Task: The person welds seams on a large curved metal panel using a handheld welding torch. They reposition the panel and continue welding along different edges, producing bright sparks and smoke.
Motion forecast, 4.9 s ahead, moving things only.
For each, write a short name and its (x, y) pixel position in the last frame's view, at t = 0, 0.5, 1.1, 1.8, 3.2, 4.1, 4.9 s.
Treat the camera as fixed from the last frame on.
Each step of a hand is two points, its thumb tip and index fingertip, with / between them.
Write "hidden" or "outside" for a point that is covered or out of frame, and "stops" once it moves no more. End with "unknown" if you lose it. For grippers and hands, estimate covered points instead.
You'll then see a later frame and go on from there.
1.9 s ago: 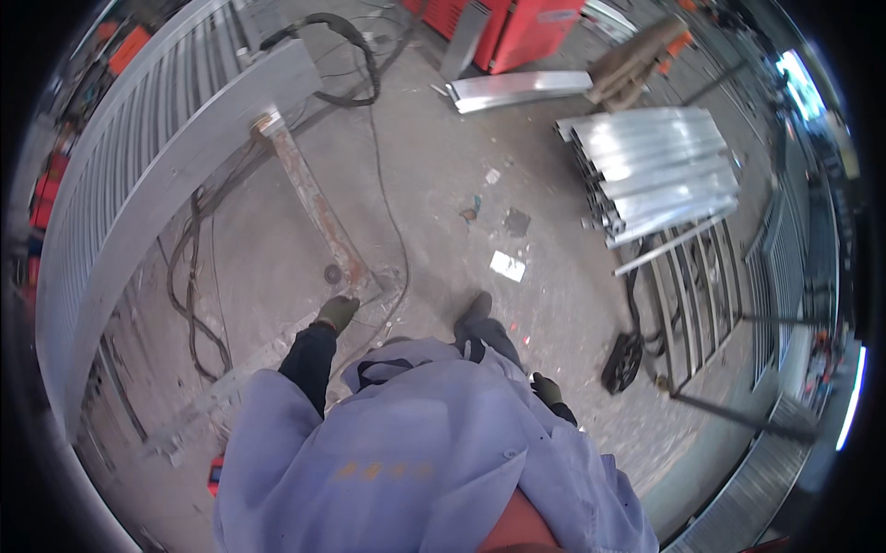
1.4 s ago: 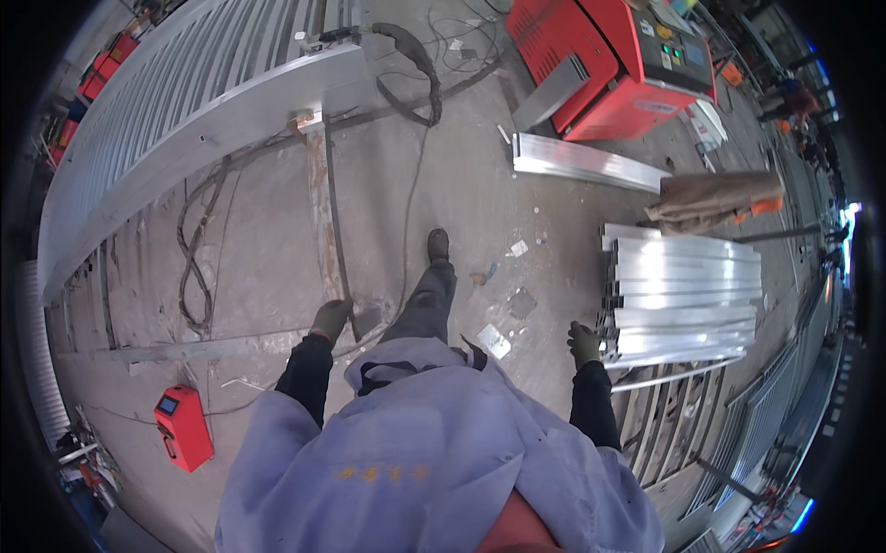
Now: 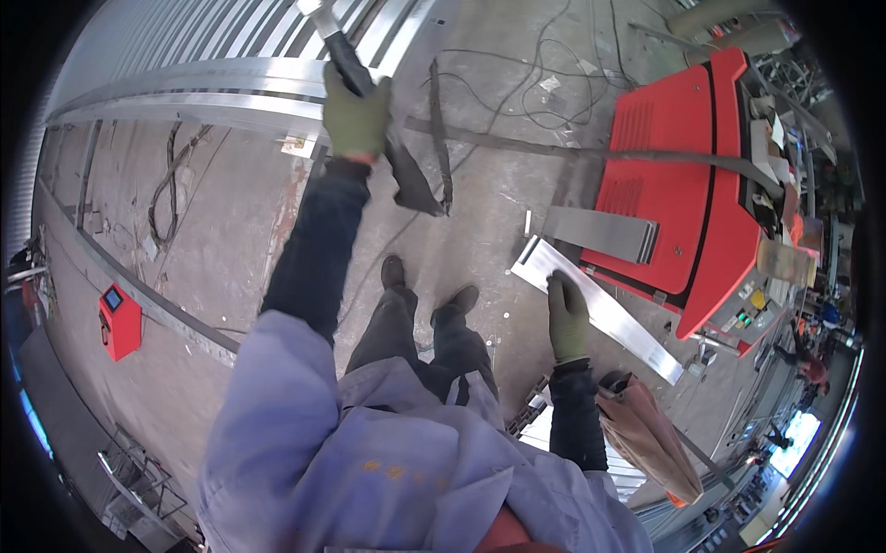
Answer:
silver handheld welding torch with cable: (327, 25) (516, 177) (729, 409) (474, 164) (434, 161) stops
left hand: (397, 81)/(344, 67) (498, 266)/(482, 249) (488, 283)/(475, 258) (438, 221)/(425, 191) (390, 163)/(383, 141) (391, 163)/(383, 140) (387, 157)/(392, 147)
right hand: (553, 286)/(554, 277) (470, 213)/(486, 183) (740, 337)/(745, 301) (459, 186)/(451, 167) (410, 196)/(412, 179) stops

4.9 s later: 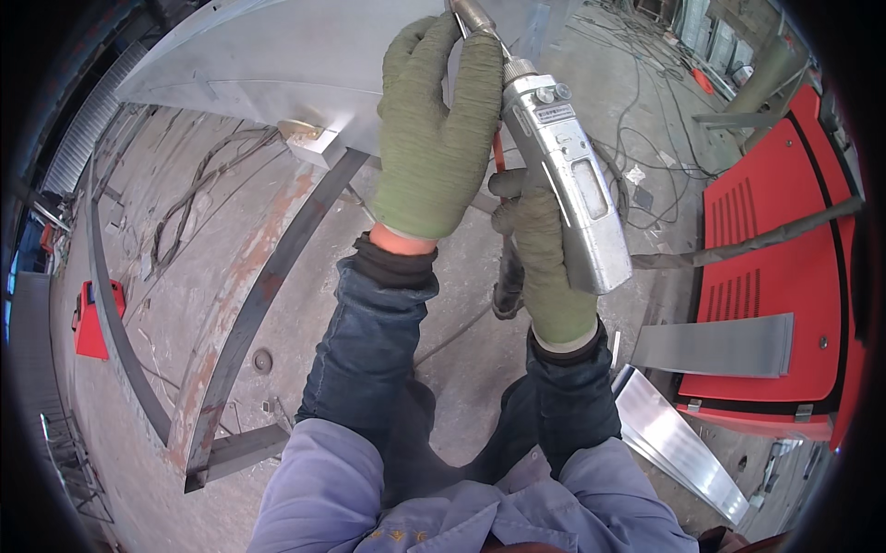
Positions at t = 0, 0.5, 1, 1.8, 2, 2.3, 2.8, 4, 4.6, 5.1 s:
left hand: (473, 80)/(494, 32) (469, 78)/(479, 30) (447, 88)/(475, 31) (442, 90)/(473, 34) (441, 89)/(478, 32) (447, 89)/(477, 30) (445, 91)/(474, 31) (456, 74)/(466, 27) (446, 87)/(473, 28) (449, 88)/(475, 29)

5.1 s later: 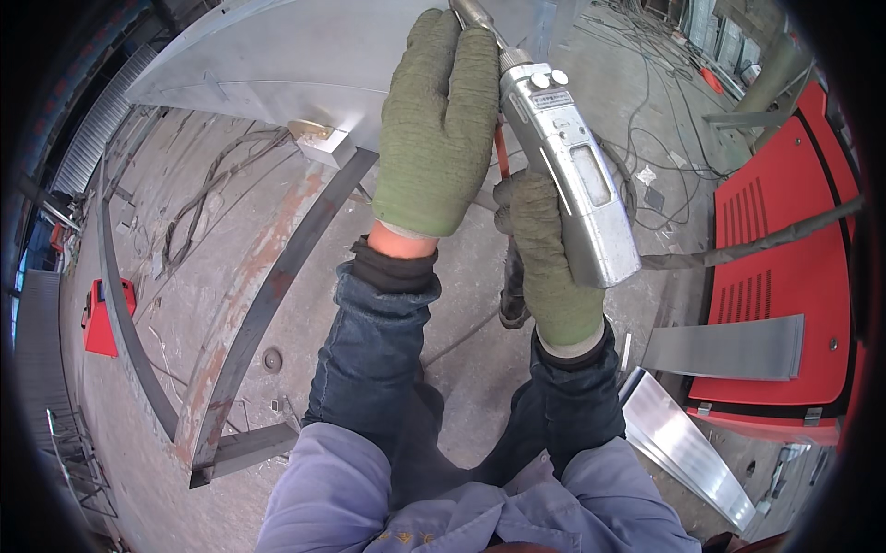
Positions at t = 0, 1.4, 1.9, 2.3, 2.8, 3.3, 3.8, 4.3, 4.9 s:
left hand: (457, 86)/(480, 26) (483, 84)/(497, 28) (488, 92)/(492, 29) (491, 81)/(496, 28) (497, 75)/(480, 32) (497, 74)/(492, 37) (472, 83)/(478, 27) (491, 63)/(485, 22) (494, 81)/(502, 42)
right hand: (504, 203)/(510, 175) (533, 196)/(525, 174) (531, 196)/(527, 167) (534, 194)/(525, 173) (533, 196)/(526, 178) (516, 209)/(520, 169) (526, 193)/(525, 173) (526, 200)/(528, 173) (529, 206)/(526, 179)

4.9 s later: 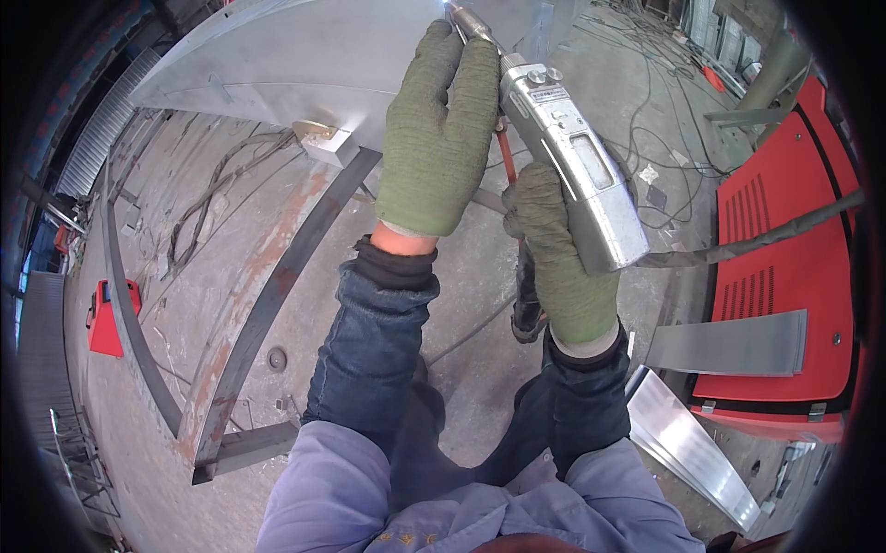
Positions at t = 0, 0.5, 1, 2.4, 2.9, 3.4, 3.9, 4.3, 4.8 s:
silver handheld welding torch with cable: (569, 144) (566, 143) (570, 138) (565, 157) (563, 166) (561, 172) (559, 179) (556, 183) (553, 191)
left hand: (488, 78)/(495, 41) (487, 53)/(489, 51) (481, 65)/(471, 34) (491, 80)/(484, 60) (491, 88)/(493, 78) (492, 101)/(485, 78) (494, 111)/(486, 88) (489, 118)/(483, 96) (487, 123)/(478, 97)
right hand: (524, 197)/(522, 173) (518, 204)/(520, 164) (524, 189)/(519, 166) (518, 212)/(522, 178) (523, 211)/(523, 194) (523, 213)/(521, 200) (518, 223)/(518, 200) (511, 236)/(514, 200) (509, 241)/(511, 205)

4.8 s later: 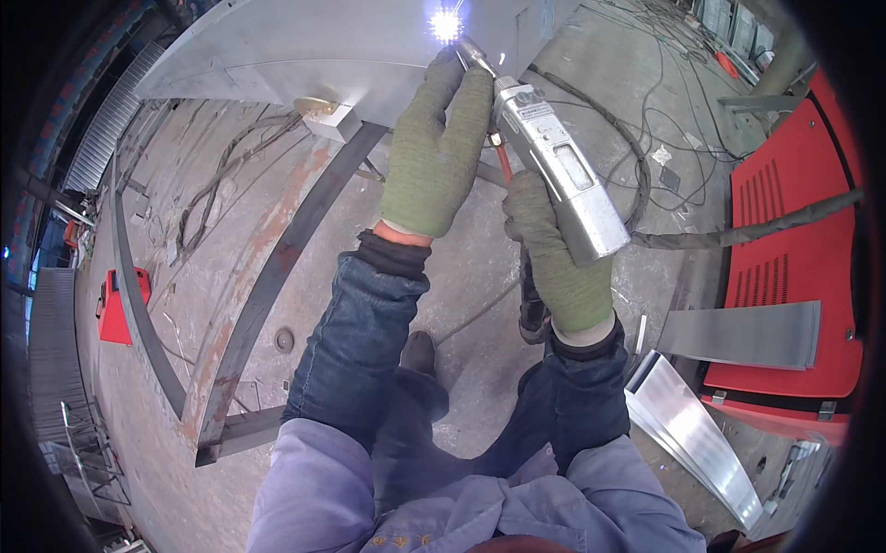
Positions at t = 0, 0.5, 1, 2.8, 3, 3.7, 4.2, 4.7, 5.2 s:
silver handheld welding torch with cable: (558, 155) (554, 161) (551, 173) (553, 236) (555, 233) (582, 98) (572, 81) stops
left hand: (484, 83)/(476, 61) (491, 98)/(482, 75) (488, 107)/(480, 83) (509, 175)/(515, 168) (506, 167)/(525, 171) (542, 200)/(549, 172) (536, 188)/(540, 156) (536, 189)/(538, 156) (538, 193)/(544, 166)
right hand: (511, 208)/(514, 171) (511, 210)/(515, 179) (510, 222)/(512, 191) (520, 264)/(531, 241) (523, 259)/(532, 238) (540, 133)/(541, 125) (524, 117)/(529, 101) (535, 112)/(527, 105) (526, 120)/(526, 101)

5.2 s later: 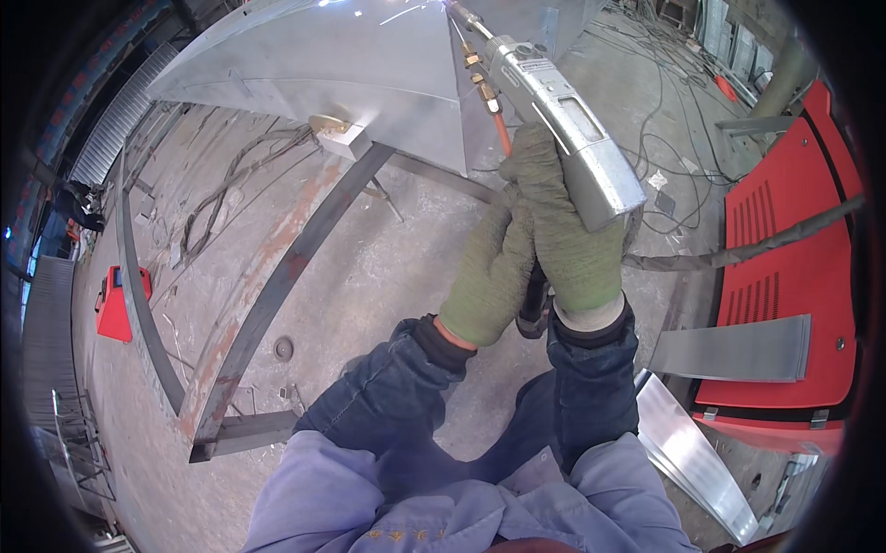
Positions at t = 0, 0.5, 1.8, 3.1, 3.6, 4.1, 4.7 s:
silver handheld welding torch with cable: (562, 115) (588, 173) hidden hidden hidden hidden outside
left hand: (529, 212)/(537, 189) (550, 253)/(556, 234) (386, 294)/(417, 279) outside outside outside outside
right hand: (518, 149)/(520, 132) (559, 203)/(548, 195) unknown

